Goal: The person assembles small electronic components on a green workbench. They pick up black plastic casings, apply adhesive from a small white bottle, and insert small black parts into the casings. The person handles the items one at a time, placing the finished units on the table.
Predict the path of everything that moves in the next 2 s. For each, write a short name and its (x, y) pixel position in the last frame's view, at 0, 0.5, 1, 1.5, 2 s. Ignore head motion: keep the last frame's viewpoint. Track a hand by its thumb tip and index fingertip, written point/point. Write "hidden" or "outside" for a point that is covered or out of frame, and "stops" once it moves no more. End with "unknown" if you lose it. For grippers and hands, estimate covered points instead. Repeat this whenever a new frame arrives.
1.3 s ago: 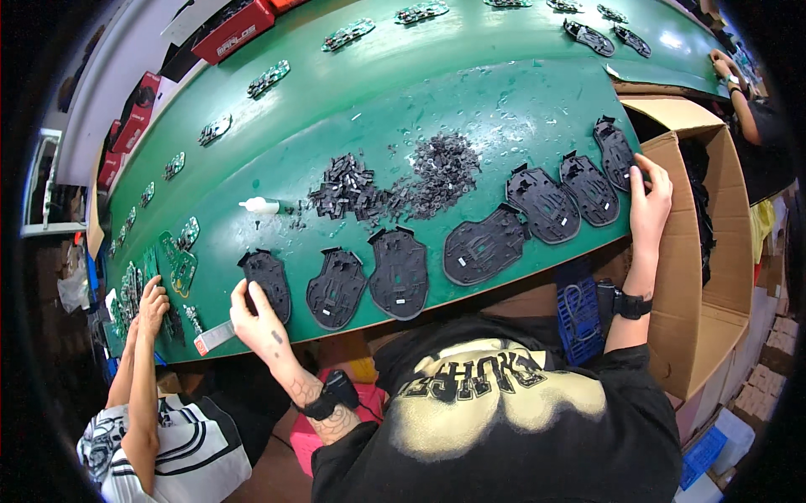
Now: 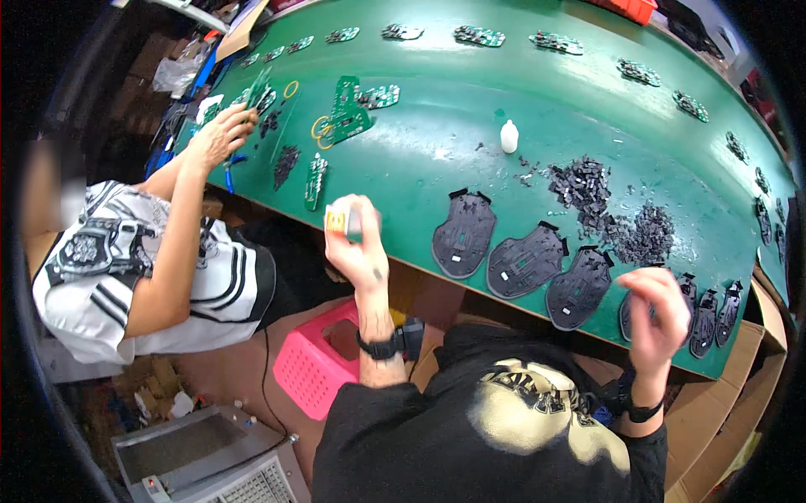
small orange and white box: (343, 221) (380, 186) (385, 200) stops
small white glue bottle: (509, 136) (509, 136) (517, 202) (520, 267) (497, 287)
left hand: (369, 204)/(359, 200) (409, 180)/(369, 160) (513, 146)/(500, 134) (491, 289)/(482, 260) (474, 297)/(463, 281)
right hand: (636, 292)/(629, 280) (617, 292)/(617, 268) (597, 289)/(593, 265) (523, 247)/(506, 257) (473, 293)/(482, 266)

